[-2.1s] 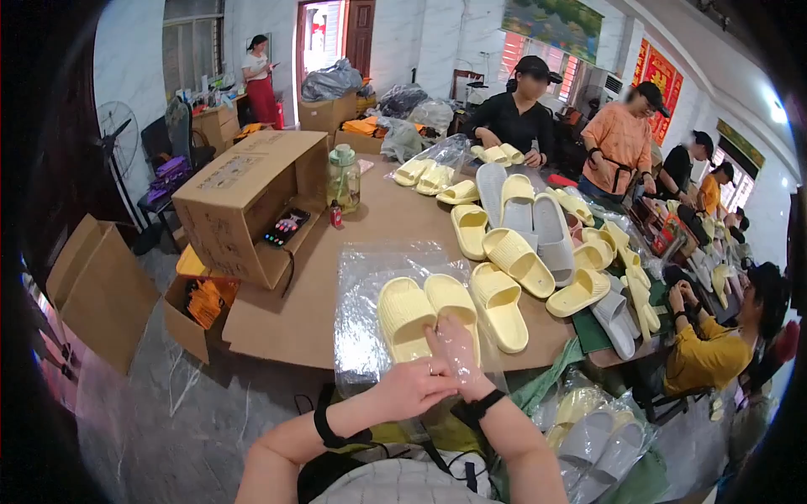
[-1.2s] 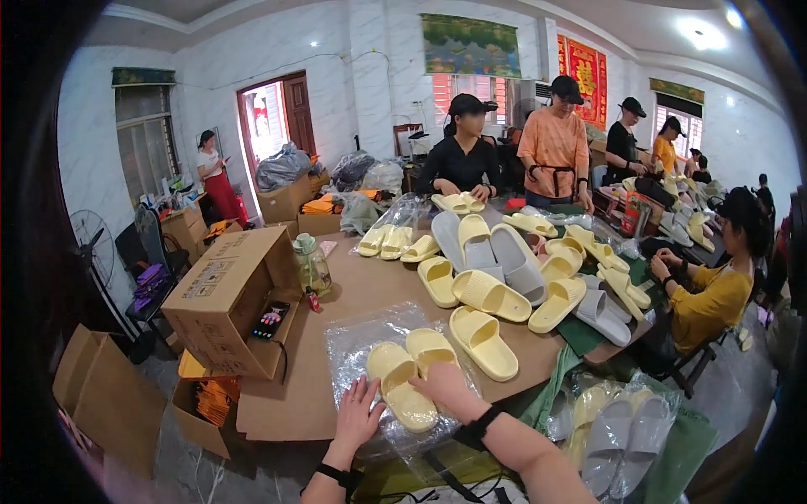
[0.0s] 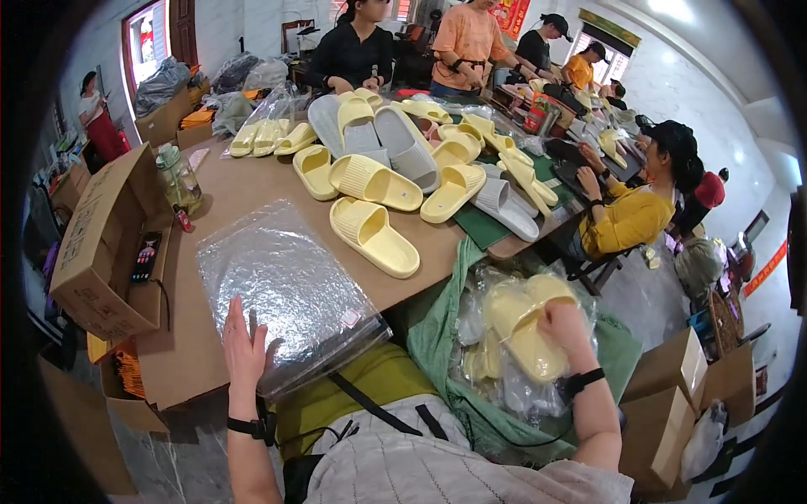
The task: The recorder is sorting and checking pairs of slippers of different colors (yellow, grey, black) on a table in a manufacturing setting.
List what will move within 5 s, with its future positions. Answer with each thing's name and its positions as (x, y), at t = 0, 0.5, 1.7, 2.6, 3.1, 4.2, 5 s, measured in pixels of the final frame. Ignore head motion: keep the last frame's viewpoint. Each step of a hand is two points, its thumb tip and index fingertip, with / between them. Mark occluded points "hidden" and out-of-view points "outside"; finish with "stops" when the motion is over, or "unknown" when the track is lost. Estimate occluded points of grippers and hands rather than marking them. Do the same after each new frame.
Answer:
bagged pair of yellow slippers: (532, 325) (487, 305) stops
pair of yellow slippers: (376, 210) (376, 210) (358, 217) (333, 280) (315, 308) (498, 241) (345, 357)
clear plastic bag: (285, 290) (285, 290) (285, 290) (285, 290) (285, 290) (273, 279) (269, 271)
left hand: (261, 326)/(236, 299) (262, 326)/(239, 300) (275, 328)/(245, 305) (277, 328)/(246, 304) (265, 342)/(236, 317) (303, 342)/(291, 315) (289, 318)/(288, 313)
right hand: (543, 315)/(549, 314) (473, 293)/(480, 288) (365, 210)/(362, 203) (334, 278)/(344, 276) (315, 307)/(329, 307) (505, 265)/(500, 250) (370, 372)/(368, 360)

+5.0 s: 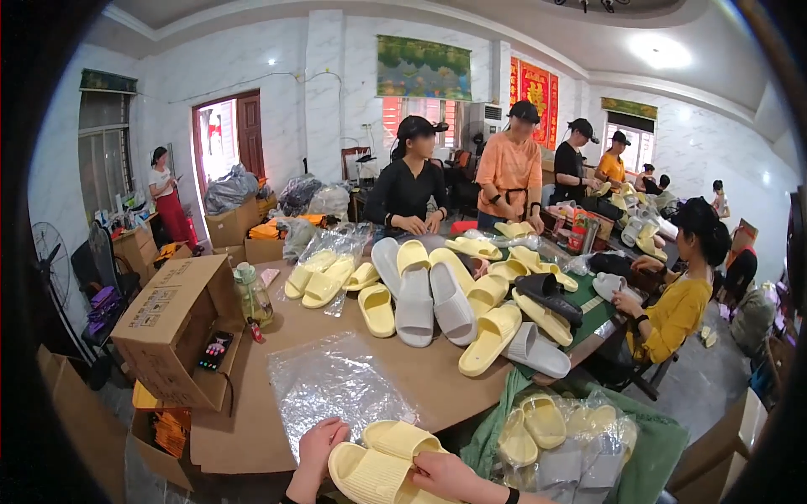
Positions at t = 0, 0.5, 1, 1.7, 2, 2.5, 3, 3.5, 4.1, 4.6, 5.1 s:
pair of yellow slippers: (393, 466) (409, 465) (406, 459) (388, 473) (399, 461) (398, 453) (398, 443) (390, 438) (375, 384) (362, 407) (359, 407)
clear plastic bag: (338, 393) (329, 392) (335, 393) (318, 398) (320, 394) (332, 397) (338, 397) (343, 399) (375, 399) (361, 417) (356, 419)
left hand: (347, 431)/(346, 427) (352, 435)/(351, 424) (362, 438)/(363, 429) (370, 436)/(374, 426) (374, 438)/(376, 428) (383, 447)/(386, 439) (394, 457)/(398, 447) (372, 449)/(335, 415) (366, 485)/(343, 446) (320, 435)/(307, 416) (335, 437)/(326, 419)
right hand: (414, 480)/(413, 471) (413, 464)/(426, 464) (408, 459)/(420, 458) (396, 471)/(409, 468) (404, 459)/(418, 457) (401, 449)/(413, 447) (408, 448)/(417, 445) (407, 439)/(418, 438) (389, 385)/(396, 387) (392, 450)/(393, 422) (373, 391)/(381, 388)

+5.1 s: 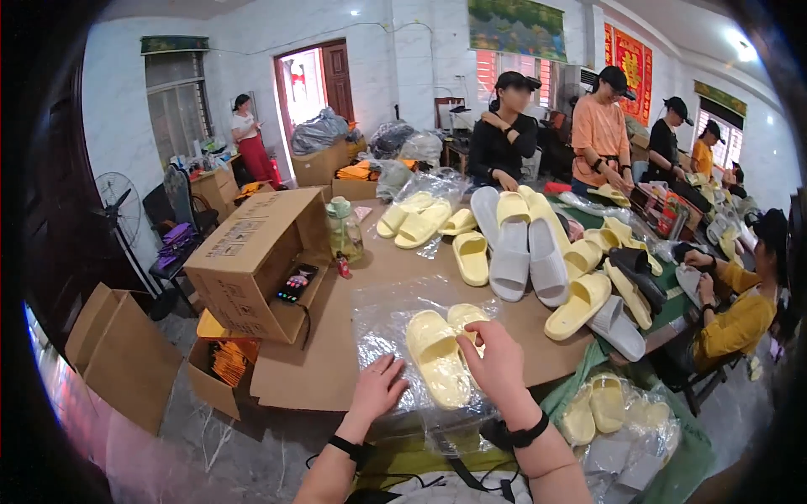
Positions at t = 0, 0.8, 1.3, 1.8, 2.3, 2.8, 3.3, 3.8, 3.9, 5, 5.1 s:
pair of yellow slippers: (451, 353) (450, 358) (660, 388) (656, 487) (660, 467) stops
pair of yellow slippers: (579, 289) (579, 289) (579, 289) (579, 289) (579, 289) (579, 289) (579, 289) (579, 289) (579, 289) (609, 239) (596, 250)
clear plastic bag: (449, 365) (450, 359) (658, 390) (656, 487) (660, 467) stops
left hand: (406, 381)/(400, 361) (390, 380)/(383, 359) (385, 379)/(381, 360) unknown
right hand: (463, 338)/(471, 336) (455, 354)/(459, 354) (673, 390)/(675, 388) (636, 500)/(643, 495) (686, 398)/(686, 399) unknown

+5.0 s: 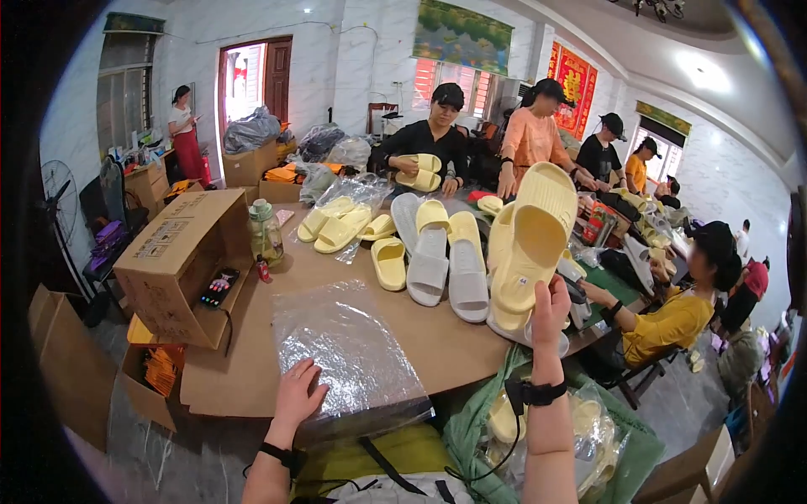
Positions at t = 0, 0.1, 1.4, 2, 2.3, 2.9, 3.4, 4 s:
pair of yellow slippers: (527, 247) (513, 257) (412, 328) (416, 360) (419, 360) (397, 423) (378, 389) (369, 358)
clear plastic bag: (345, 349) (345, 349) (345, 349) (336, 348) (332, 344) (335, 340) (380, 354) (369, 355)
left hand: (325, 387)/(316, 370) (326, 386)/(317, 369) (329, 390)/(318, 370) (344, 388)/(322, 351) (349, 390)/(340, 361) (348, 368)/(346, 367) (374, 404)/(377, 396) (325, 386)/(322, 366)
right hand: (538, 281)/(536, 274) (531, 284)/(527, 277) (409, 323)/(419, 327) (416, 360)/(429, 362) (419, 359)/(432, 363) (410, 426)/(424, 422) (370, 387)/(380, 388) (368, 408)/(373, 389)

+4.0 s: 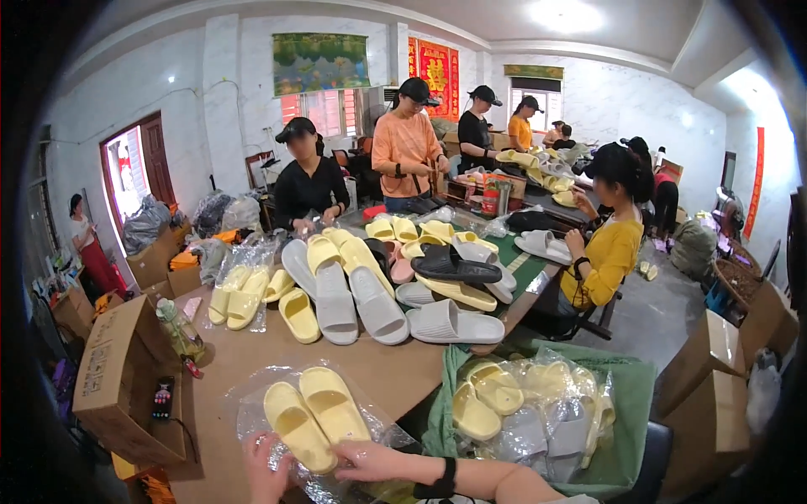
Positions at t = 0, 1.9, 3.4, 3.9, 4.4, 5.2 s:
pair of yellow slippers: (315, 417) (313, 427) (576, 426) (570, 427) (571, 406) (577, 406)
clear plastic bag: (309, 416) (302, 412) (570, 429) (569, 426) (570, 408) (578, 407)
left hand: (290, 458)/(279, 440) (294, 464)/(265, 439) (281, 458)/(254, 438) (284, 458)/(255, 438) stops
right hand: (338, 462)/(335, 443) (304, 425)/(314, 420) (565, 426)/(572, 430) (563, 428)/(565, 430) (548, 393)/(565, 398) (376, 398)/(380, 396)

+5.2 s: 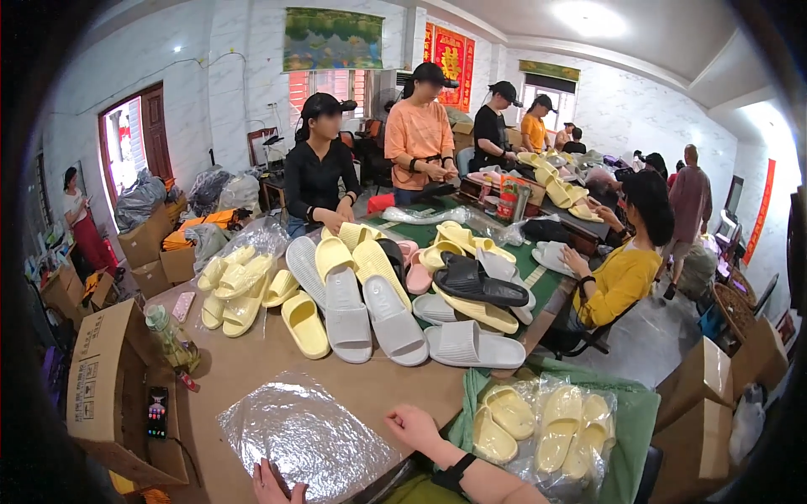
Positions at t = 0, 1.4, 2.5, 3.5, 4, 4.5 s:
thick stack of clear plastic bags: hidden (565, 197) (565, 197) (538, 282) (521, 324) (479, 390)
right hand: (387, 421)/(390, 418) (390, 420)/(394, 419) (538, 313)/(529, 313) (550, 306)/(539, 299) (526, 332)/(515, 325) (503, 355)/(489, 352)

